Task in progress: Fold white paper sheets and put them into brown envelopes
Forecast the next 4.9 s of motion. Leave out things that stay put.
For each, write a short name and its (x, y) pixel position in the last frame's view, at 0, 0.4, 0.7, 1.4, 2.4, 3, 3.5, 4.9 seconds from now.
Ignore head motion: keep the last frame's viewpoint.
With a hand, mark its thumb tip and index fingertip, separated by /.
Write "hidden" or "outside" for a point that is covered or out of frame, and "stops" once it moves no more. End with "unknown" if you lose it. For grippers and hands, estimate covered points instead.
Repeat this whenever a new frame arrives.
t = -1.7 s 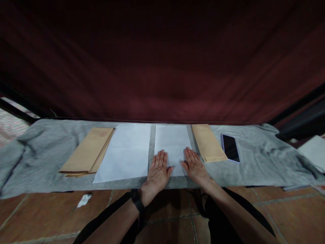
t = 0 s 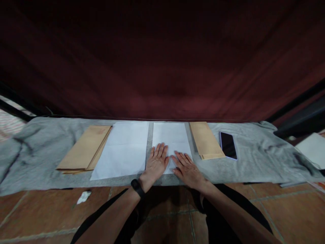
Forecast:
left hand: (168, 158)/(168, 148) (169, 159)/(170, 151) (168, 163)/(170, 155) (171, 179)/(174, 165) (158, 169)/(163, 166) (152, 168)/(159, 166) (154, 158)/(155, 159) (153, 147)/(152, 152)
right hand: (175, 170)/(172, 158) (177, 169)/(174, 157) (178, 170)/(175, 158) (175, 175)/(173, 160) (188, 167)/(180, 159) (189, 171)/(183, 162) (189, 158)/(187, 158) (186, 149)/(187, 147)

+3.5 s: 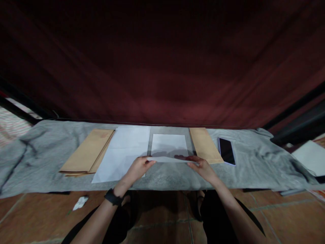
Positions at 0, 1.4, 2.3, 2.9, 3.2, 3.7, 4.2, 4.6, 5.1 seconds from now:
left hand: (155, 162)/(156, 163) (154, 151)/(153, 156) (154, 149)/(153, 148) (161, 148)/(161, 142) (173, 153)/(170, 144) (165, 153)/(160, 145) (165, 155)/(162, 146) stops
right hand: (188, 163)/(186, 163) (186, 153)/(187, 152) (184, 151)/(185, 143) (170, 156)/(169, 147) (174, 157)/(171, 147) (178, 157)/(180, 147) (170, 154)/(169, 147) (165, 146)/(165, 139) (176, 142)/(178, 135)

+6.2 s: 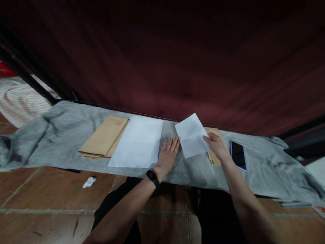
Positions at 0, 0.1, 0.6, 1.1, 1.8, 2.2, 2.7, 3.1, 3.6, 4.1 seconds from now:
white paper sheet: (192, 136) (193, 135) (188, 146) (186, 148) (183, 150) stops
left hand: (174, 153)/(179, 143) (173, 153)/(179, 143) (170, 153)/(175, 145) (185, 163)/(183, 152) (183, 161)/(184, 152) (182, 162)/(182, 151) (177, 158)/(175, 146) (177, 158)/(178, 149) (176, 157)/(175, 146) (180, 161)/(181, 151)
right hand: (202, 137)/(203, 141) (203, 139)/(204, 143) (197, 152)/(199, 155) unknown

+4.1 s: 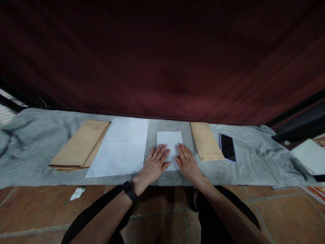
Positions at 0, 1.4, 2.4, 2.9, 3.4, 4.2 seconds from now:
left hand: (168, 163)/(169, 151) (167, 160)/(164, 147) (169, 161)/(167, 148) (167, 157)/(165, 146) (165, 150)/(164, 141) (158, 143)/(157, 134)
right hand: (177, 159)/(178, 147) (175, 157)/(178, 146) (179, 155)/(181, 144) (181, 149)/(184, 140) (171, 150)/(171, 140) (183, 142)/(183, 136)

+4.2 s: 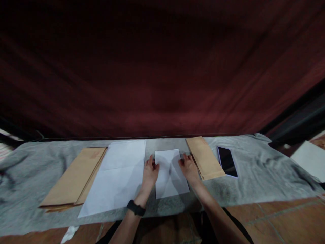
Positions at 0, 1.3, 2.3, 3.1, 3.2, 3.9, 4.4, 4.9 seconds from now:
white paper sheet: (170, 172) (167, 173) (167, 176) (168, 176) (168, 176) (167, 174) (166, 168) (165, 166)
left hand: (157, 164)/(155, 155) (149, 190)/(166, 177) (172, 170)/(174, 161) (171, 215)/(176, 186) (167, 211)/(173, 188) (157, 187)/(159, 188) (153, 173)/(153, 178) (152, 169)/(152, 171)
right hand: (182, 161)/(182, 154) (183, 181)/(175, 175) (177, 203)/(168, 194) (181, 202)/(172, 191) (181, 201)/(172, 191) (182, 189)/(175, 183) (180, 170)/(179, 173) (179, 167)/(179, 168)

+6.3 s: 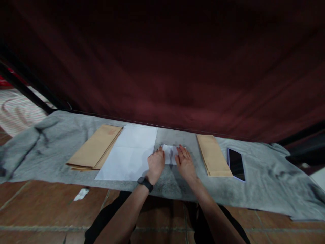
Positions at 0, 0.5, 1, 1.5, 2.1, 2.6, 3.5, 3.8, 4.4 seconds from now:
left hand: (162, 152)/(161, 151) (161, 155)/(162, 150) (170, 159)/(173, 150) (171, 161)/(169, 149) (169, 160)/(168, 150) (167, 159)/(165, 149) (169, 163)/(167, 152) (168, 163)/(167, 152) (171, 162)/(171, 151)
right hand: (178, 157)/(177, 149) (173, 160)/(173, 151) (175, 161)/(173, 151) (182, 159)/(183, 150) (172, 159)/(171, 151) (178, 157)/(181, 148) (184, 158)/(185, 149) (181, 160)/(181, 150) (174, 163)/(172, 153)

